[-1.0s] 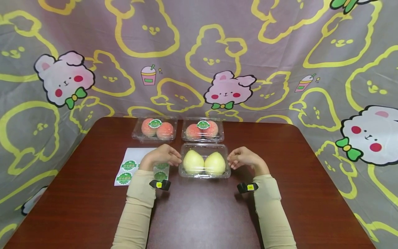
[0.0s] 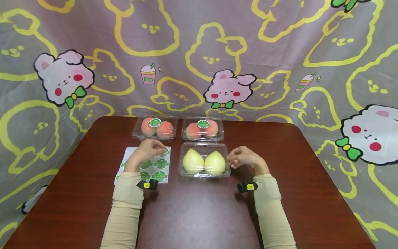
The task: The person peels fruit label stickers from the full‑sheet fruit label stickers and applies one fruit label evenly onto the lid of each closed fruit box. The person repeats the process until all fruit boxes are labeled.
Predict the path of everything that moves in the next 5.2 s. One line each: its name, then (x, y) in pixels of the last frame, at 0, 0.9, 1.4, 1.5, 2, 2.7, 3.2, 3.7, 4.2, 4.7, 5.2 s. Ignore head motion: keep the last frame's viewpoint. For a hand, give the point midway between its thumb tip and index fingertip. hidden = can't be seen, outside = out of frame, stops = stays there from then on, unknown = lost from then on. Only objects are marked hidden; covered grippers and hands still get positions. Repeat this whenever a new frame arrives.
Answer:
white sheet of green fruit labels: (144, 165) (144, 165) (144, 165) (144, 165) (144, 165) (144, 165) (146, 166) (147, 166) (147, 162) (147, 154) (150, 140)
round green fruit label sticker: (165, 151) (165, 151) (165, 151) (165, 151) (165, 151) (162, 152) (164, 155) (168, 153) (167, 151) (169, 145) (172, 134)
left hand: (164, 150) (145, 152) (129, 155) (127, 156) (128, 159) (127, 158) (129, 159) (130, 155) (131, 151) (131, 142) (131, 132)
right hand: (228, 161) (228, 160) (228, 160) (228, 161) (228, 161) (228, 160) (228, 160) (228, 160) (228, 160) (230, 155) (226, 151)

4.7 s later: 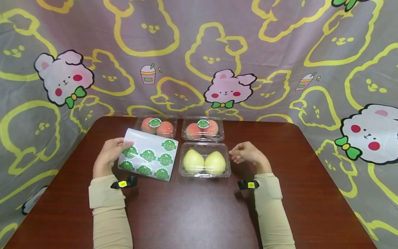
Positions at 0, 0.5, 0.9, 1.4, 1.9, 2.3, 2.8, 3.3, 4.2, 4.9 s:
white sheet of green fruit labels: (148, 155) (151, 141) (159, 132) (175, 134) (183, 137) (186, 139) (188, 140) (189, 141) (191, 144) (192, 145)
round green fruit label sticker: (169, 145) (172, 134) (182, 124) (198, 126) (206, 132) (210, 136) (211, 136) (212, 138) (214, 140) (215, 140)
left hand: (131, 143) (132, 132) (139, 126) (154, 126) (161, 128) (166, 130) (168, 131) (170, 131) (173, 132) (175, 132)
right hand: (230, 155) (227, 151) (224, 148) (224, 144) (222, 135) (221, 132) (218, 135) (218, 137) (219, 137) (222, 138)

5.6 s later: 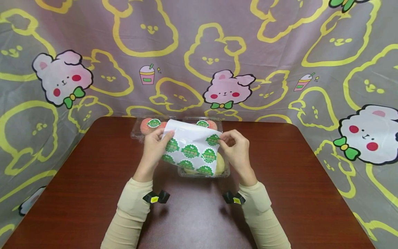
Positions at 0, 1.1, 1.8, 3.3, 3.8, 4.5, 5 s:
white sheet of green fruit labels: (191, 147) (185, 151) (180, 143) (153, 144) (147, 150) (147, 158) (148, 161)
left hand: (172, 132) (166, 129) (160, 128) (131, 132) (127, 138) (129, 147) (129, 150)
right hand: (219, 139) (216, 143) (214, 146) (217, 142) stops

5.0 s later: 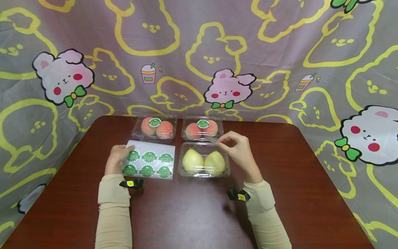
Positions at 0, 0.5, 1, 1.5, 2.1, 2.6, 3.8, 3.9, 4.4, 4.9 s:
round green fruit label sticker: (210, 140) (210, 140) (210, 141) (209, 141) (209, 142) (208, 149) (205, 154) stops
left hand: (130, 149) (130, 150) (128, 147) (148, 147) (178, 155) (180, 158) stops
right hand: (217, 143) (217, 144) (216, 144) (215, 144) (215, 145) (213, 150) (207, 153) stops

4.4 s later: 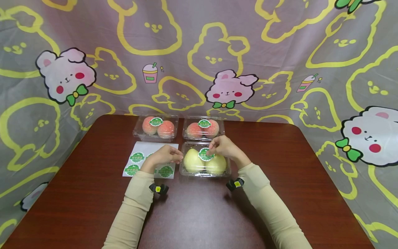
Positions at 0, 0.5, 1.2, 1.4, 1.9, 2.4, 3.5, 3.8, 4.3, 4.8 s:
right hand: (209, 153) (209, 153) (209, 153) (208, 154) (210, 151) (207, 150) (200, 162) (202, 165) (207, 165) (209, 162)

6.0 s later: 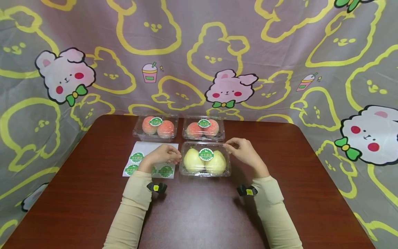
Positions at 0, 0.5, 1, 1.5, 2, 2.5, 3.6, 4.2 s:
clear plastic box of two yellow pears: (205, 160) (205, 160) (205, 160) (207, 159) (213, 160) (223, 159) (229, 159) (235, 158)
round green fruit label sticker: (206, 154) (206, 154) (206, 154) (208, 155) (215, 154) (225, 154) (231, 153) (237, 153)
left hand: (180, 157) (179, 157) (180, 157) (182, 158) (189, 159) (199, 158) (206, 159) (213, 158)
right hand: (225, 147) (231, 151) (230, 160) (230, 161) (237, 161) (247, 159) (253, 161) (259, 160)

